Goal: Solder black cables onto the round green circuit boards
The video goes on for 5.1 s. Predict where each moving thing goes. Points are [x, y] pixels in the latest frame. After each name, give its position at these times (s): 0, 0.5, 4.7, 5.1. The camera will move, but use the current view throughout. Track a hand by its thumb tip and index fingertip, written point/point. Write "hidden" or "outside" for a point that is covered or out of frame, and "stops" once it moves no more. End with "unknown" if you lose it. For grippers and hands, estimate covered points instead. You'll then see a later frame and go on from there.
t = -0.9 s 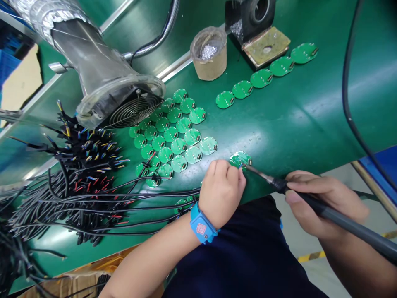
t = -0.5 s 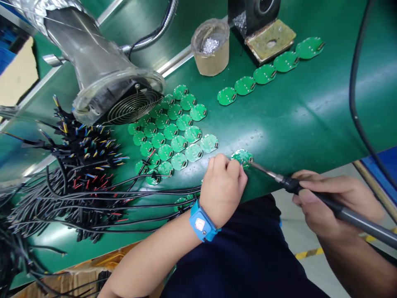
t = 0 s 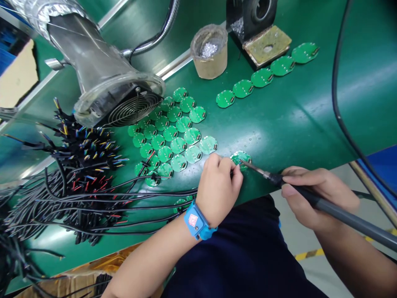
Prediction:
soldering iron: [320, 203] [333, 198] hidden [245, 230]
round green circuit board: [241, 160] [241, 160] hidden [210, 210]
black cable: [155, 195] [141, 206] outside outside
left hand: [235, 168]/[234, 172] [234, 167]/[234, 173] [153, 213]/[143, 194] [170, 204]/[172, 201]
right hand: [282, 188]/[287, 182] [295, 183]/[301, 179] unknown

